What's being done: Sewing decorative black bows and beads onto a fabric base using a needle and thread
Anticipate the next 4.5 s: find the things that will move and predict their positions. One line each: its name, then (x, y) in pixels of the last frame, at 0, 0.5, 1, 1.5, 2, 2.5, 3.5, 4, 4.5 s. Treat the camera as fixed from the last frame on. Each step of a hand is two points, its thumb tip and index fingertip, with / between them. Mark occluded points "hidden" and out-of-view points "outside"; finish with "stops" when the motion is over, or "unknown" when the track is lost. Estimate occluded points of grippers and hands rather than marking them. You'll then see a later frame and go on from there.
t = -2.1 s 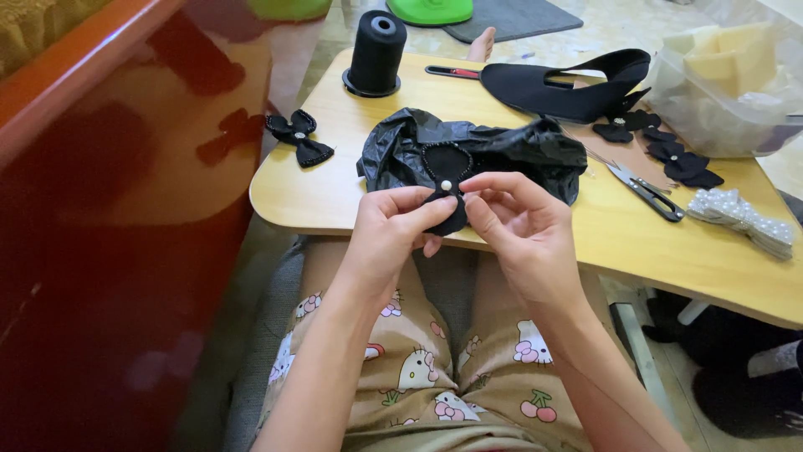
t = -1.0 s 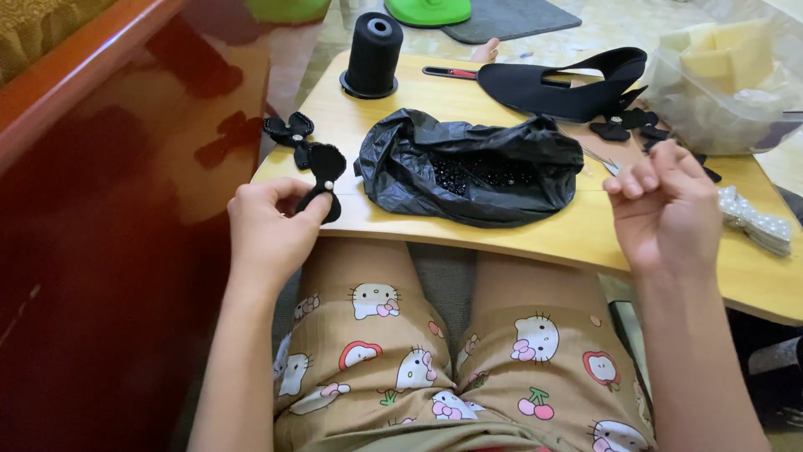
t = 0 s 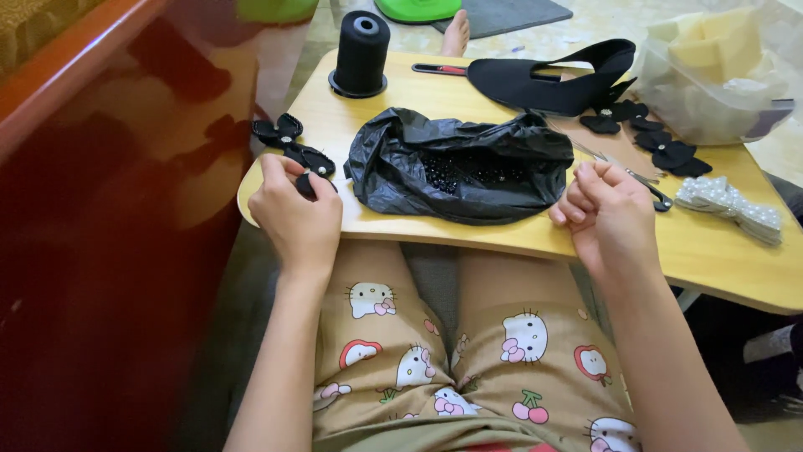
black fabric bow with pearl center: (309, 185) (334, 184) stops
black plastic bag of beads: (459, 167) (459, 167) (459, 167) (437, 166) (448, 167) (447, 182) (443, 175) (455, 101) (462, 96)
sewing needle with thread: (580, 153) (593, 160) (550, 124) (545, 153) (471, 168) (472, 143) (473, 131) (483, 77) (485, 127)
left hand: (309, 179)/(297, 174) (310, 174)/(291, 160) (505, 169)/(514, 179) (447, 193)/(445, 185) (456, 211)/(445, 213) (453, 209)/(424, 221) (430, 147)/(430, 147) (458, 101)/(464, 100) (445, 116)/(460, 71)
right hand: (577, 164)/(588, 185) (586, 169)/(589, 178) (547, 137)/(543, 142) (546, 164)/(546, 170) (480, 177)/(480, 177) (476, 152)/(478, 149) (474, 130)/(477, 136) (483, 83)/(483, 84) (485, 134)/(483, 141)

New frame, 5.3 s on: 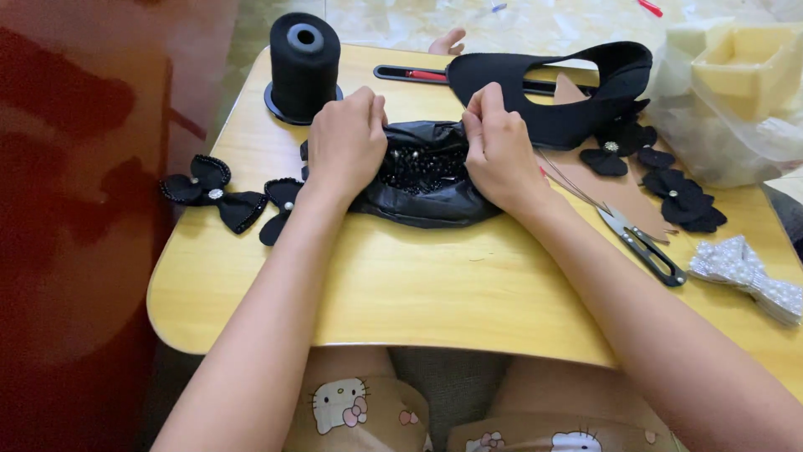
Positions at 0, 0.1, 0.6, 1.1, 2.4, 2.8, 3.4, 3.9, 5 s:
sewing needle with thread: (470, 146) (470, 141) (472, 113) hidden (447, 177) (439, 190) (436, 164) (436, 190) (440, 184)
left hand: (380, 96)/(375, 124) (373, 103)/(370, 115) (400, 142)/(425, 125) (421, 139)/(422, 127) (417, 133)/(427, 123) (425, 165)/(420, 125) (420, 177)/(422, 125) stops
right hand: (467, 111)/(471, 113) (468, 114)/(474, 114) (487, 92)/(488, 101) (467, 173)/(459, 177) (461, 187)/(458, 180) (461, 199)/(456, 193) (451, 173)/(445, 163) (452, 198)/(447, 191) (455, 187)/(443, 169)

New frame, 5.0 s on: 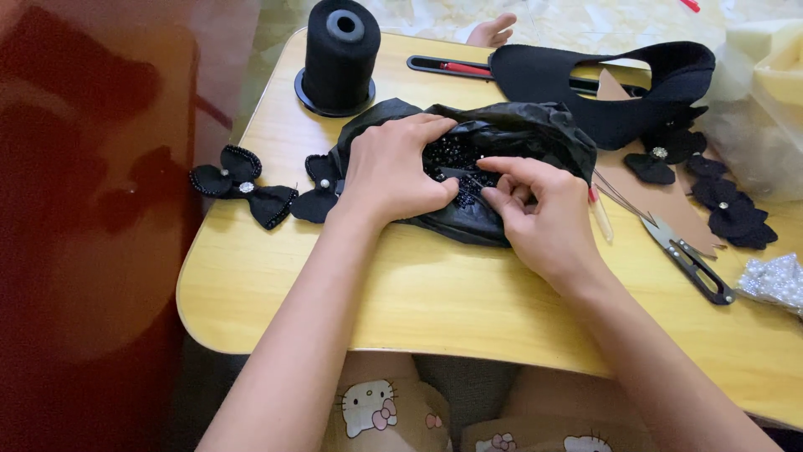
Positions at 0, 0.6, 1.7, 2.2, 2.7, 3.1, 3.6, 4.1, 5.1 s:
right hand: (490, 189)/(480, 170) (496, 201)/(487, 195) (494, 197)/(485, 192) (488, 197)/(481, 188) (495, 207)/(488, 200) (495, 203)/(487, 198) (497, 206)/(488, 198) (488, 203)/(479, 202) (486, 206)/(478, 202)

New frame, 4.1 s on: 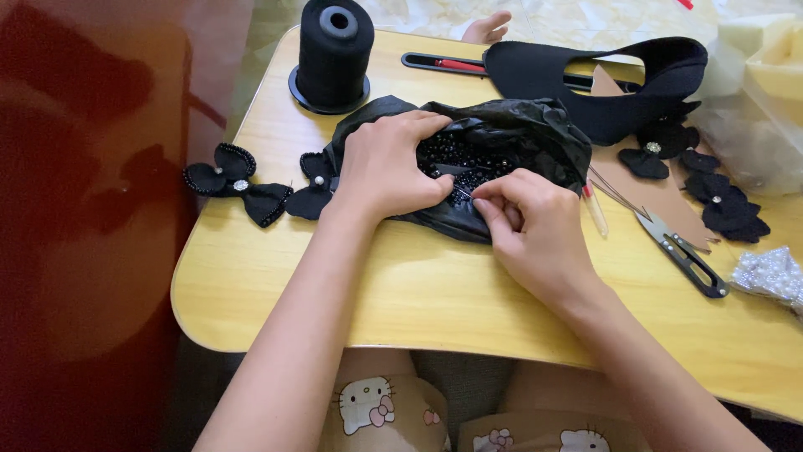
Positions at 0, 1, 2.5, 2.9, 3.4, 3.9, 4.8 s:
sewing needle with thread: (464, 192) (463, 196) (484, 151) (498, 168) (497, 173) (485, 169) (458, 198)
left hand: (445, 178)/(451, 121) (444, 179)/(450, 122) (481, 150)/(491, 135) (496, 158)/(502, 144) (499, 164)/(503, 158) (469, 119)/(477, 122) (434, 199)/(455, 139)
right hand: (482, 199)/(473, 199) (480, 203)/(472, 199) (487, 159)/(477, 163) (504, 172)/(485, 165) (496, 176)/(480, 166) (500, 195)/(487, 174) (479, 206)/(469, 203)

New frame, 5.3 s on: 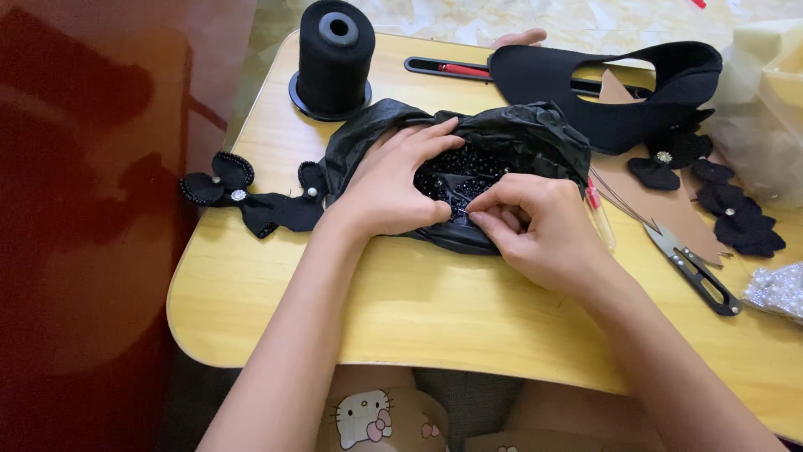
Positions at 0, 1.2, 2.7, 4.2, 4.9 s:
black plastic bag of beads: (458, 175) (548, 239) stops
sewing needle with thread: (460, 208) (505, 136) (637, 65) hidden hidden
left hand: (441, 212)/(460, 147) (504, 139)/(502, 118) (373, 202)/(374, 210) (475, 207)/(471, 216) (495, 197)/(512, 225)
right hand: (479, 216)/(473, 214) (503, 153)/(487, 138) (644, 58)/(652, 80) (488, 185)/(487, 233) (509, 181)/(502, 217)

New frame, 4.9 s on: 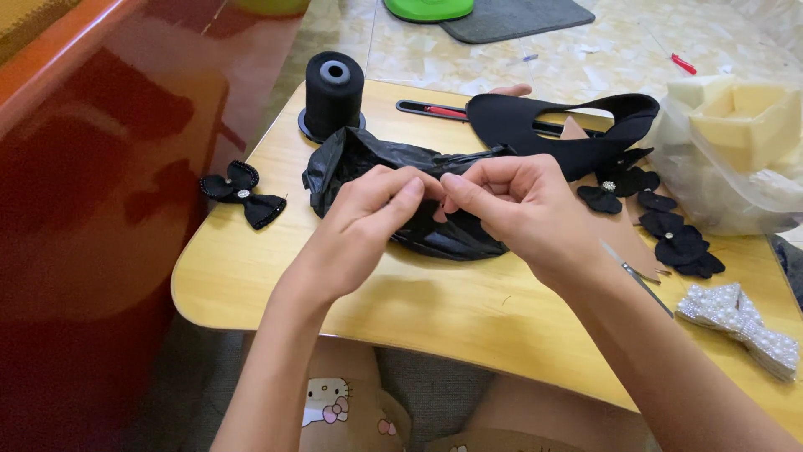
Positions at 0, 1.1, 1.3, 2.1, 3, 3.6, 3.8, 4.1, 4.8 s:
black fabric bow with pearl center: hidden (427, 205) (428, 233) (417, 218) (429, 244) (404, 227) (407, 229) stops
sewing needle with thread: hidden hidden hidden hidden hidden (442, 190) (439, 198) (435, 210) (426, 213)
left hand: (423, 185)/(446, 215) (451, 236)/(452, 198) (450, 234)/(448, 208) (440, 239)/(424, 215) (443, 237)/(428, 211) (421, 232)/(427, 205) (422, 227)/(430, 213) (413, 229)/(426, 215) (422, 236)/(428, 221)
right hand: (443, 179)/(441, 211) (429, 203)/(441, 227) (427, 207)/(439, 231) (439, 193)/(441, 219) (433, 204)/(440, 226) (446, 196)/(444, 211) (441, 207)/(444, 219) (440, 216)/(439, 213) (442, 222)/(444, 216)

